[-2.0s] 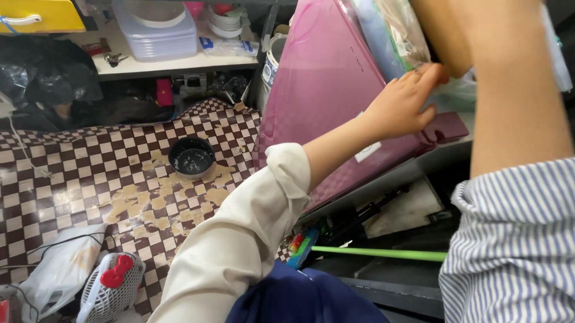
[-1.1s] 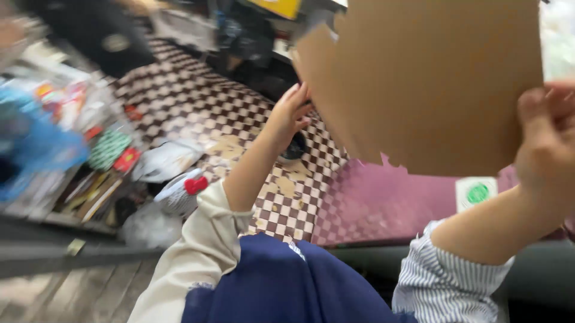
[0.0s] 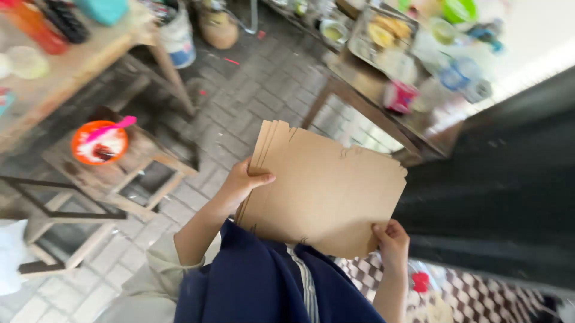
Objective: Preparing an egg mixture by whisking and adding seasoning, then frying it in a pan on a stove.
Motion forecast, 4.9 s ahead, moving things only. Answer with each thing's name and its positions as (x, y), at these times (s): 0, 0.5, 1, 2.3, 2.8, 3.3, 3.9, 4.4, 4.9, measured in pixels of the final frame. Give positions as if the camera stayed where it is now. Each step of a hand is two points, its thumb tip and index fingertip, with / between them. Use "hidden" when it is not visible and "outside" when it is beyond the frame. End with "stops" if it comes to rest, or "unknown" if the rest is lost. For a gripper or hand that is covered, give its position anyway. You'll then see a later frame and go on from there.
stack of brown cardboard sheets: (322, 190) (249, 106) (262, 15) outside outside (185, 108) (40, 201) outside (9, 240)
left hand: (277, 178)/(272, 161) (188, 99)/(185, 97) outside outside outside (194, 127)/(191, 137) (75, 192)/(56, 181) (16, 224)/(17, 213) (26, 240)/(18, 224)
right hand: (375, 225)/(379, 221) (316, 121)/(320, 112) (316, 31)/(320, 24) outside outside (189, 50)/(186, 55) (137, 83)/(139, 87) (124, 133)/(126, 136) (36, 167)/(40, 168)

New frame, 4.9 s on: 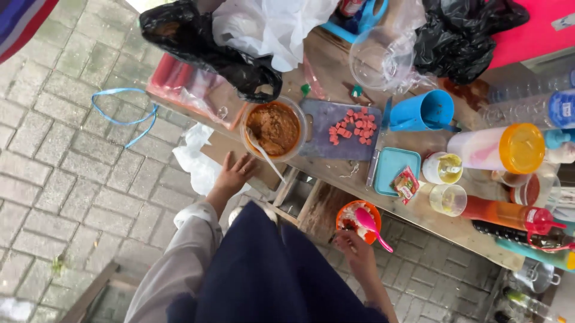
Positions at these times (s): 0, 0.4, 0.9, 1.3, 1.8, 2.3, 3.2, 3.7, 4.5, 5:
stack of brown cardboard sheets: (243, 161) (227, 165) (238, 168) (255, 178) (245, 173) (249, 200) (191, 29) (209, 32) (205, 50) (205, 50)
left hand: (244, 174)/(259, 165) (209, 181)/(227, 168) (206, 187)/(221, 169) (209, 189)/(219, 167) (215, 182)/(214, 164) (219, 235)/(217, 219) (193, 104)/(171, 98) (187, 109)/(172, 96) (255, 208)/(276, 217) (239, 219)/(261, 225)
right hand: (339, 238)/(335, 234) (331, 231)/(327, 227) (331, 225)/(328, 222) (283, 197)/(283, 211) (275, 179)/(264, 191) (280, 239)/(277, 251) (312, 238)/(310, 235) (191, 232)/(186, 211) outside outside

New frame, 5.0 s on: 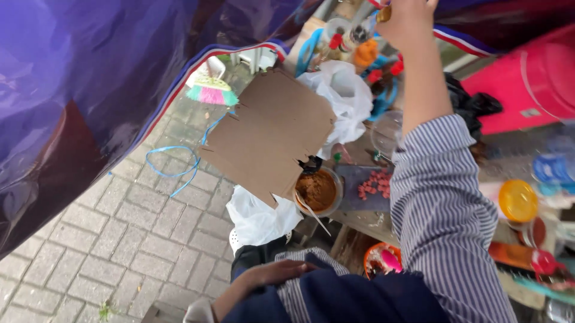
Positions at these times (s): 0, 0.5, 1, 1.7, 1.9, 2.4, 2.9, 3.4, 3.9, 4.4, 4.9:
dark sauce bottle with yellow cap: (367, 27) (470, 254) outside outside outside outside outside (397, 302) (403, 301) (398, 296) (397, 293)
left hand: (307, 269)/(320, 272) (406, 264)/(407, 217) outside outside outside outside outside outside outside outside outside
right hand: (381, 26)/(389, 12) (508, 243)/outside outside outside outside outside outside/(399, 322) (389, 298)/(387, 281) (394, 298)/(393, 282) stops

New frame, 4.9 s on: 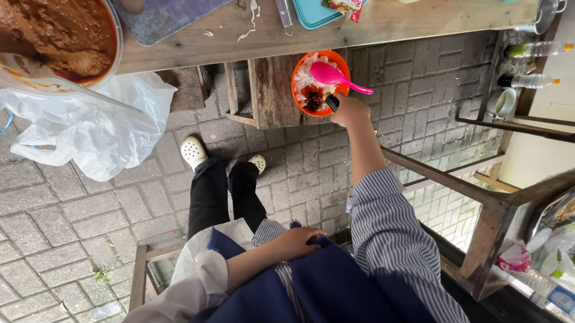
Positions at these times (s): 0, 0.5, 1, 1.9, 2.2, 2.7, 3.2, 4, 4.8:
dark sauce bottle with yellow cap: (345, 110) (353, 112) (351, 113) (340, 115) (332, 122) (350, 129) (367, 128) outside outside
left hand: (320, 246)/(325, 236) (327, 245)/(331, 235) (325, 244)/(330, 233) (326, 241)/(329, 231) (325, 242)/(328, 232) (332, 239)/(334, 229) (344, 253)/(346, 234) (218, 214)/(236, 204) (204, 194)/(222, 184)
right hand: (338, 120)/(336, 101) (344, 121)/(340, 101) (344, 121)/(340, 99) (334, 124)/(334, 105) (323, 116)/(338, 105) (356, 118)/(387, 106) (378, 101)/(425, 76) unknown

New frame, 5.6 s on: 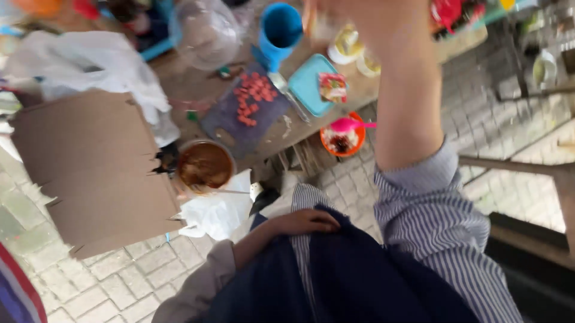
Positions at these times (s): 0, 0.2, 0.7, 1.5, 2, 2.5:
amber sauce bottle with red cap: (322, 20) (430, 136) (520, 232) outside outside outside
orange bowl of rice with pink spoon: (342, 135) (342, 135) (342, 135) (384, 126) (496, 92) outside
left hand: (331, 228)/(339, 226) (339, 207)/(340, 204) (343, 147)/(343, 148) (383, 139)/(376, 133) (475, 115)/(466, 112) (565, 110)/(553, 101)
right hand: (308, 26)/(329, 18) (387, 141)/(396, 128) (499, 222)/(498, 221) outside outside outside

